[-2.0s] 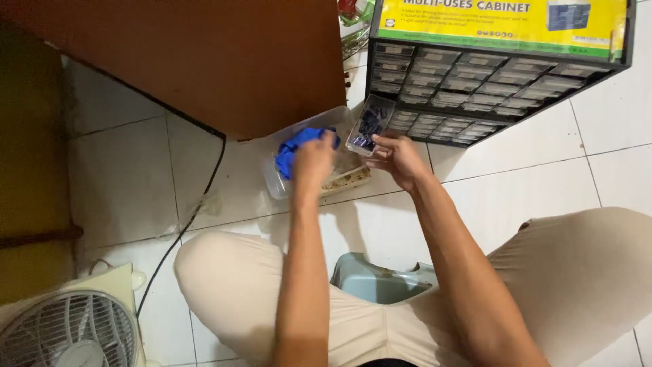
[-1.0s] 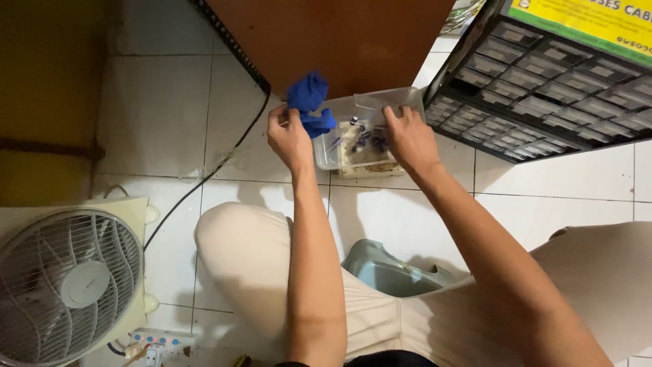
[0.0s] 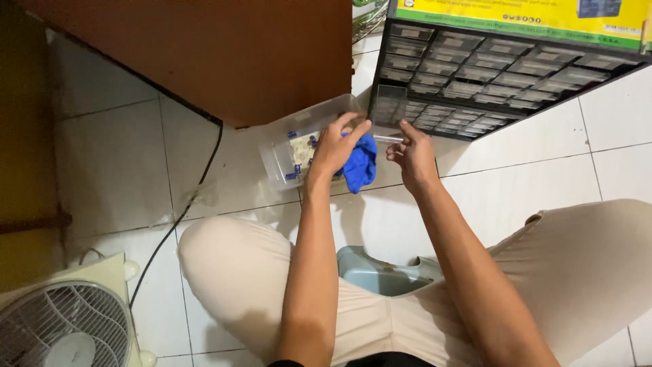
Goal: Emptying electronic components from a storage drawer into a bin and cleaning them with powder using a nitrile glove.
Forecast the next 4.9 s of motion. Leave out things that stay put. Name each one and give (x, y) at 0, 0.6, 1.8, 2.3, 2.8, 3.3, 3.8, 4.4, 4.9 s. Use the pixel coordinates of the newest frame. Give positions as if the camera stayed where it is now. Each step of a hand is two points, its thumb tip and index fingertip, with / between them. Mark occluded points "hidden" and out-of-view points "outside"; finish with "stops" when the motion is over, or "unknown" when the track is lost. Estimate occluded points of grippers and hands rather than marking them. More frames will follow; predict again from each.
blue cloth-like glove: (360, 163) (371, 160) (383, 154) (334, 159) (366, 168) (294, 164) (254, 150) (248, 154) (263, 153)
small clear plastic drawer: (387, 114) (405, 105) (405, 93) (399, 112) (396, 119) (329, 153) (289, 163) (272, 151) (217, 134)
left hand: (373, 121)/(364, 114) (387, 128)/(379, 110) (387, 117)/(378, 107) (334, 121)/(331, 127) (375, 124)/(370, 136) (280, 142)/(287, 144) (221, 143)/(233, 134) (218, 154)/(234, 147) (235, 141)/(236, 140)
right hand: (401, 120)/(399, 132) (408, 110)/(400, 113) (411, 83)/(402, 90) (399, 132)/(400, 140) (414, 114)/(413, 123) (357, 141)/(365, 148) (315, 132)/(322, 136) (319, 131)/(332, 133) (308, 114)/(307, 118)

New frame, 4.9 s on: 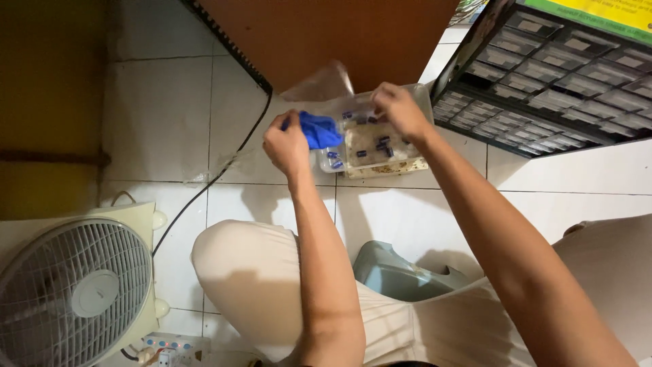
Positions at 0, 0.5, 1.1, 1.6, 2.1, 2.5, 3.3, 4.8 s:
blue cloth-like glove: (319, 131) (325, 138) (331, 141) (341, 151) (339, 158) (338, 157) (328, 154) (386, 122)
small clear plastic drawer: (320, 86) (320, 86) (320, 86) (358, 122) (360, 122) (356, 121) (356, 121) hidden
clear plastic bin: (372, 129) (375, 130) (375, 139) (378, 138) (377, 137) (375, 137) (380, 141) (384, 141)
left hand: (294, 113)/(294, 113) (299, 125)/(303, 124) (308, 121)/(308, 121) (325, 128)/(322, 129) (327, 137)/(317, 134) (323, 139)/(315, 133) (307, 133)/(309, 132) (394, 82)/(401, 70)
right hand: (374, 97)/(371, 102) (375, 137)/(370, 132) (371, 145)/(373, 143) (394, 134)/(397, 134) (386, 155)/(383, 126) (381, 140)/(381, 110) (388, 129)/(397, 124) (405, 76)/(405, 73)

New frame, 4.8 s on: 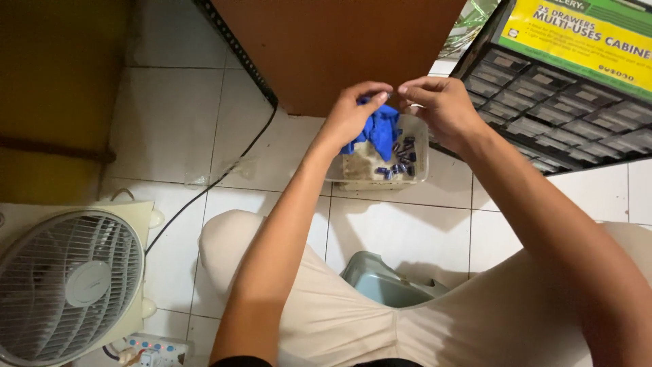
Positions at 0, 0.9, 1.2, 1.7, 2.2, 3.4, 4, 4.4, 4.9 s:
blue cloth-like glove: (378, 128) (366, 144) (373, 131) (392, 100) (382, 83) (401, 86) (413, 94) (377, 110) (385, 99)
single blue capacitor with wire leads: (394, 97) (378, 104) (359, 84) (375, 73) (369, 60) (369, 75) (377, 81) (373, 93) (377, 93)
left hand: (387, 95)/(393, 85) (378, 109)/(378, 100) (357, 84)/(360, 81) (377, 72)/(378, 74) (373, 59)/(372, 60) (362, 70)/(363, 64) (368, 82)/(367, 77) (365, 90)/(364, 87) (377, 86)/(374, 83)
right hand: (397, 90)/(397, 88) (379, 99)/(382, 94) (366, 135)/(369, 123) (393, 104)/(390, 100) (387, 81)/(387, 77) (410, 71)/(421, 62) (424, 84)/(432, 73) (406, 94)/(392, 85) (386, 98)/(390, 82)

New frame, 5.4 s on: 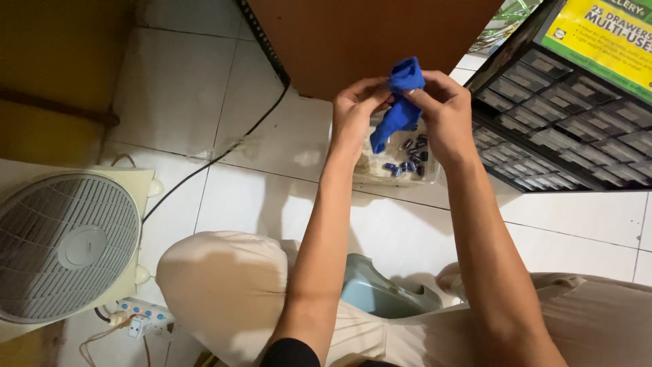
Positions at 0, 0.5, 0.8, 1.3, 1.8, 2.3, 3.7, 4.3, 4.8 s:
blue cloth-like glove: (400, 102) (397, 111) (391, 114) (390, 118) (376, 127) stops
left hand: (389, 89)/(389, 79) (390, 98)/(386, 90) (377, 95)/(379, 88) (370, 98)/(372, 93) (366, 111)/(370, 103) (365, 105)/(368, 99) (367, 107)/(370, 99) (365, 108)/(366, 106) (361, 106)/(363, 104)
right hand: (402, 89)/(405, 77) (397, 93)/(398, 85) (394, 100)/(392, 89) (391, 99)/(390, 93) (376, 109)/(376, 101) (377, 108)/(380, 100) (376, 107)/(379, 101) stops

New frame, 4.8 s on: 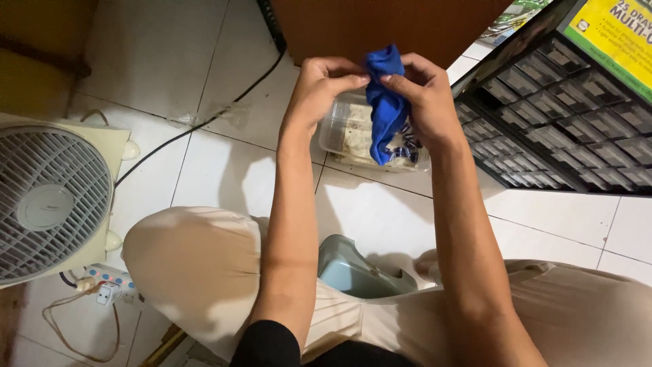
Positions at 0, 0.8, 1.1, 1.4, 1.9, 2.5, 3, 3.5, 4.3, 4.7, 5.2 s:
blue cloth-like glove: (386, 102) (390, 94) (383, 97) (388, 96) (384, 95) (386, 97) (382, 101) (385, 99) (406, 91) (393, 89) (383, 88)
single blue capacitor with wire leads: hidden (373, 72) (373, 71) (373, 71) hidden hidden hidden (376, 48) (363, 42) (377, 54) hidden
left hand: (368, 80)/(371, 77) (364, 74)/(367, 67) (370, 77)/(372, 72) (369, 75)/(371, 65) (372, 76)/(372, 66) (378, 82)/(372, 72) (371, 79)/(369, 56) (370, 72)/(373, 36) (368, 59)/(361, 26) (372, 52)/(375, 46) (374, 50)/(376, 44)
right hand: (381, 79)/(387, 74) (390, 69)/(392, 67) (382, 71)/(383, 78) (386, 71)/(384, 74) (380, 71)/(383, 79) (376, 76)/(382, 85) (374, 84)/(375, 87) (380, 81)/(387, 86) (401, 68)/(406, 74) (384, 70)/(383, 72) (391, 57)/(387, 63)

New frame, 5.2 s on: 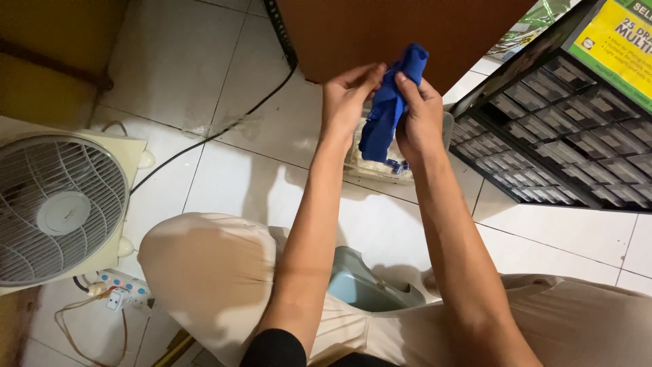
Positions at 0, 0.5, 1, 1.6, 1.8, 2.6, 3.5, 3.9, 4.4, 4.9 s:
blue cloth-like glove: (390, 105) (399, 101) (398, 101) (424, 90) (396, 97) (394, 103) (402, 123) (403, 115) stops
single blue capacitor with wire leads: hidden hidden hidden (375, 65) (379, 66) (393, 70) (397, 87) (395, 82) stops
left hand: (382, 69)/(384, 63) (396, 72)/(395, 67) (391, 72)/(390, 65) (373, 65)/(372, 57) (387, 73)/(386, 65) (389, 75)/(392, 67) (396, 81)/(389, 77) (390, 75)/(385, 72) (399, 75)/(391, 70) (383, 65)/(386, 68)
right hand: (398, 76)/(394, 81) (411, 73)/(412, 84) (402, 74)/(403, 89) (449, 67)/(435, 66) (407, 74)/(403, 89) (401, 79)/(401, 75) (405, 82)/(398, 90) (407, 80)/(401, 85) (400, 81)/(397, 82) (402, 79)/(399, 80)

